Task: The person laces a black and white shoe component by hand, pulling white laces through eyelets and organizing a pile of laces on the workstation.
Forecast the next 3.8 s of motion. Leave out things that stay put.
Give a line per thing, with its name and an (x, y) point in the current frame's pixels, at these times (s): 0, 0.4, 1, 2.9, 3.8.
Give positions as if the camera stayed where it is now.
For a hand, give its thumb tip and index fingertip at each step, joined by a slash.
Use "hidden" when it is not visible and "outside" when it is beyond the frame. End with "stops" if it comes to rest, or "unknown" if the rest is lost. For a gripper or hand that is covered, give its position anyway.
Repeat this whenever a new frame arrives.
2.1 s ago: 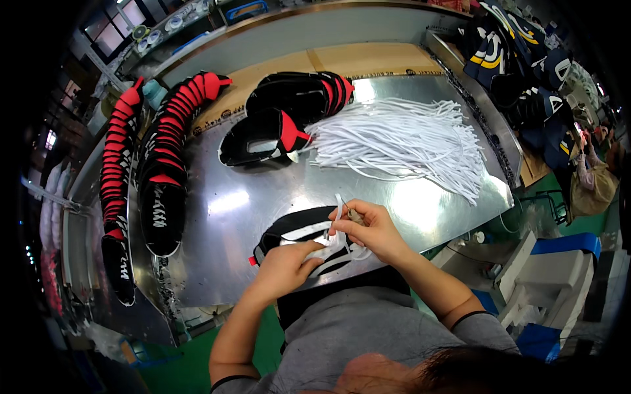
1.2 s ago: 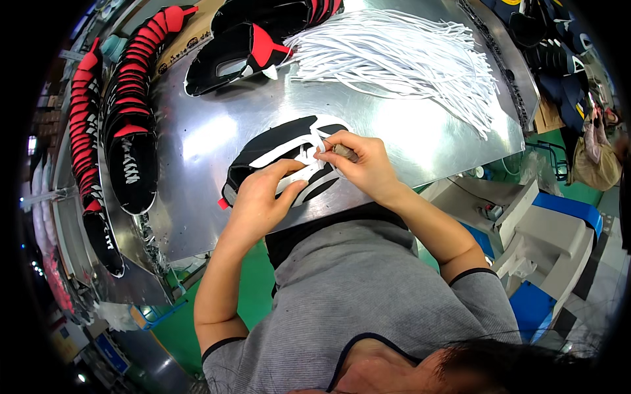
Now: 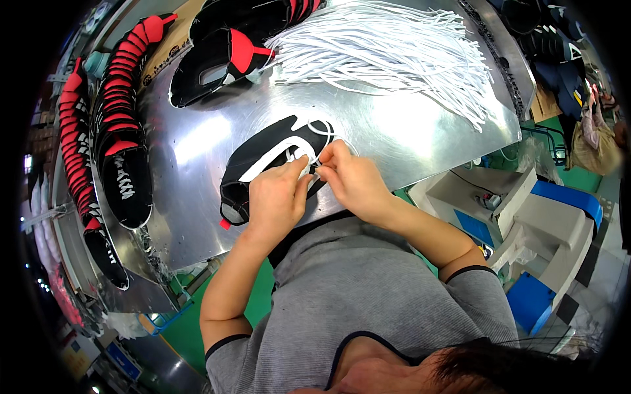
black and white shoe upper: (274, 161) (271, 167) (274, 163) (285, 136) (288, 154)
white shoelace: (320, 138) (329, 178) (319, 203) (314, 146) (326, 170)
small lacing hook tool: (317, 166) (395, 148) (343, 130) (337, 125) hidden
left hand: (309, 176)/(306, 160) (297, 195)/(294, 185) (303, 181)/(303, 180) (278, 154)/(274, 147) (306, 155)/(303, 150)
right hand: (321, 169)/(326, 159) (368, 158)/(372, 144) (314, 154)/(326, 126) (318, 133)/(317, 126) (334, 153)/(336, 148)

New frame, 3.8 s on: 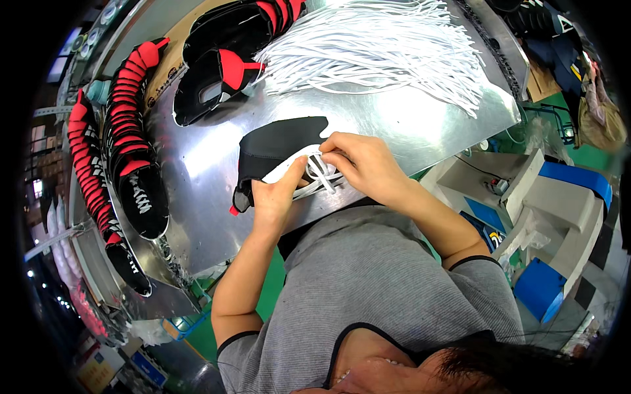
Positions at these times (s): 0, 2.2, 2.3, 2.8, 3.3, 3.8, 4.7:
black and white shoe upper: (286, 161) (297, 154) (297, 153) (290, 156) (290, 158) (295, 167) (290, 179)
white shoelace: (321, 172) (315, 160) (316, 160) (309, 168) (314, 164) (319, 187) (311, 185)
small lacing hook tool: hidden (325, 179) (323, 179) (333, 175) (343, 170) (310, 172) (312, 154)
left hand: (303, 160)/(300, 156) (306, 181)/(298, 175) (306, 180)/(297, 175) (298, 186)/(295, 179) (299, 186)/(298, 182) (307, 201)/(311, 194) (301, 173)/(285, 162)
right hand: (326, 156)/(329, 151) (333, 184)/(334, 178) (331, 182)/(333, 177) (322, 180)/(327, 174) (334, 176)/(334, 164) (319, 183)/(316, 173) (299, 166)/(297, 161)

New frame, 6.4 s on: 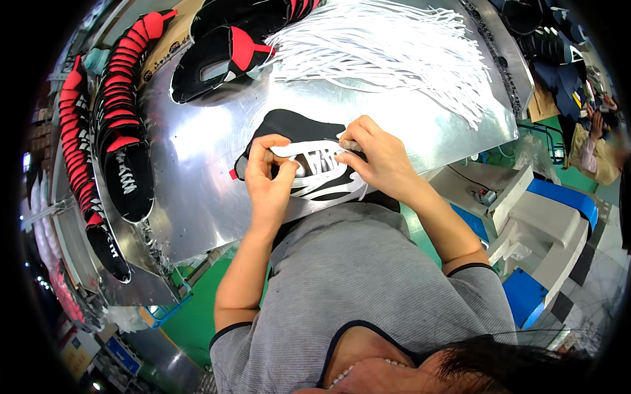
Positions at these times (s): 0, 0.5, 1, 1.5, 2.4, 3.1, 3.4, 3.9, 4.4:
black and white shoe upper: (306, 156) (301, 134) (297, 132) (304, 142) (312, 138) (315, 137) stops
white shoelace: (323, 167) (331, 159) (319, 145) (325, 147) (335, 137) (338, 142) stops
small lacing hook tool: (349, 145) (358, 232) (346, 155) (351, 143) (353, 164) stops
left hand: (293, 160)/(286, 141) (305, 158)/(298, 150) (310, 173)/(307, 168) (313, 172)/(314, 148) (330, 161)/(314, 155) (332, 162)/(318, 156) (333, 163)/(318, 157) (333, 163)/(319, 157) (338, 166)/(325, 159)
right hand: (339, 156)/(347, 144) (357, 239)/(350, 228) (326, 159)/(325, 158) (334, 145)/(336, 139) (353, 165)/(357, 163) (357, 167)/(360, 167) stops

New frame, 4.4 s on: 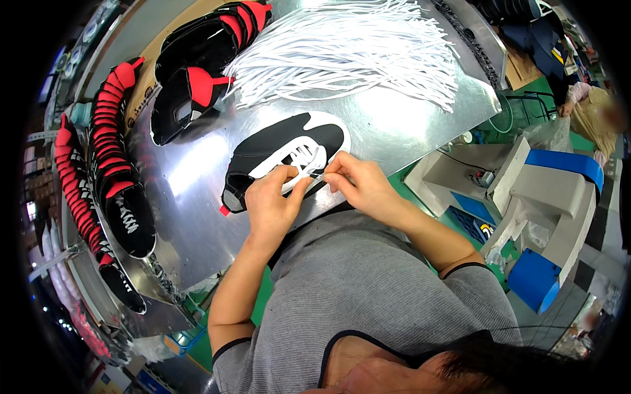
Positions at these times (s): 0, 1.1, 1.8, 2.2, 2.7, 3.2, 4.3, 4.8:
black and white shoe upper: (285, 156) (271, 172) (270, 179) (273, 184) (268, 177) (270, 181) (271, 174) (275, 178)
white shoelace: (307, 158) (308, 189) (295, 179) (300, 186) (294, 197) (294, 195) (291, 194) (288, 196)
small lacing hook tool: (320, 175) (304, 151) (297, 152) (291, 157) hidden hidden (298, 179) (309, 194)
left hand: (309, 180)/(295, 176) (302, 198)/(298, 193) (287, 178)/(261, 156) (285, 179)/(267, 165) (279, 185)/(271, 165) (276, 182)/(266, 165) (280, 185)/(267, 161) (275, 174)/(270, 151)
right hand: (326, 178)/(332, 178) (292, 163)/(284, 144) (282, 164)/(283, 158) (291, 165)/(290, 160) (289, 178)/(295, 173) (289, 174)/(293, 167) (300, 180)/(284, 174) (303, 201)/(292, 200)

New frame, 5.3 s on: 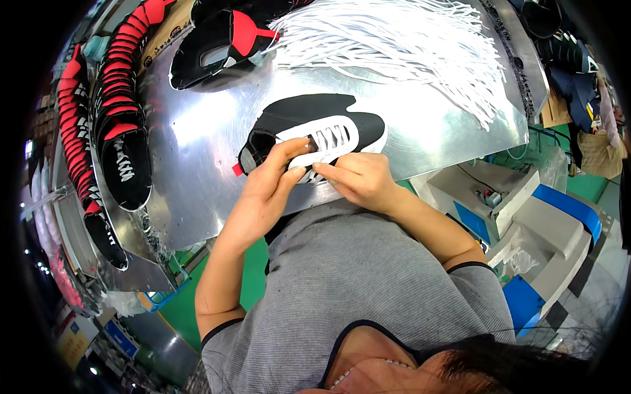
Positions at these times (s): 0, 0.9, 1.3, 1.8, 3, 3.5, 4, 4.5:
black and white shoe upper: (314, 136) (310, 137) (308, 132) (329, 145) (311, 171) (301, 185) (227, 196) (125, 206)
white shoelace: (326, 144) (329, 138) (325, 134) (354, 154) (321, 192) (306, 203) (273, 186) (187, 172)
small lacing hook tool: (339, 170) (337, 163) hidden hidden (340, 178) (309, 188) (286, 162) (293, 91)
left hand: (303, 169)/(305, 142) (322, 164)/(312, 153) (324, 174)/(322, 158) (337, 178)/(344, 161) (298, 187)/(274, 159) (276, 176)/(272, 153) (231, 196)/(239, 170) (144, 160)/(137, 171)
right hand: (332, 178)/(320, 169) (342, 169)/(348, 163) (328, 163)/(335, 160) (362, 172)/(364, 171) (340, 184)/(321, 174) (315, 197)/(293, 186) (286, 170)/(266, 167) (298, 35)/(292, 29)

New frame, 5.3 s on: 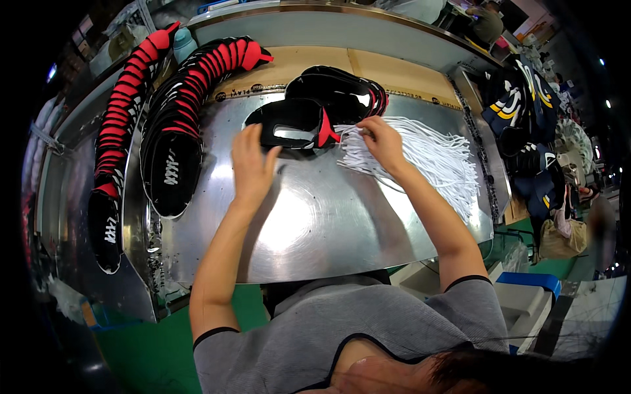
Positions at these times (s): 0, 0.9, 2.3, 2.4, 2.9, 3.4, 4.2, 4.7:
small lacing hook tool: (364, 131) (571, 204) (358, 204) (360, 205) (354, 221) (361, 224) (377, 202) (385, 190)
black and white shoe upper: (292, 125) (288, 198) (299, 204) (300, 204) (307, 215) (302, 223) (305, 206) (318, 199)
white shoelace: hidden (536, 215) (346, 224) (348, 225) (351, 241) (340, 245) (331, 244) (339, 234)
left hand: (276, 148)/(254, 125) (244, 210)/(241, 200) (317, 199)/(325, 197) (320, 200)/(326, 197) (327, 216)/(331, 210) (327, 225)/(329, 219) (318, 215)/(320, 205) (321, 232)/(318, 219)
right hand: (360, 133)/(357, 127) (563, 198)/(560, 189) (342, 203)/(338, 205) (344, 204)/(340, 206) (338, 223)/(339, 226) (351, 227)/(349, 224) (353, 207)/(358, 188) (369, 191)/(373, 179)

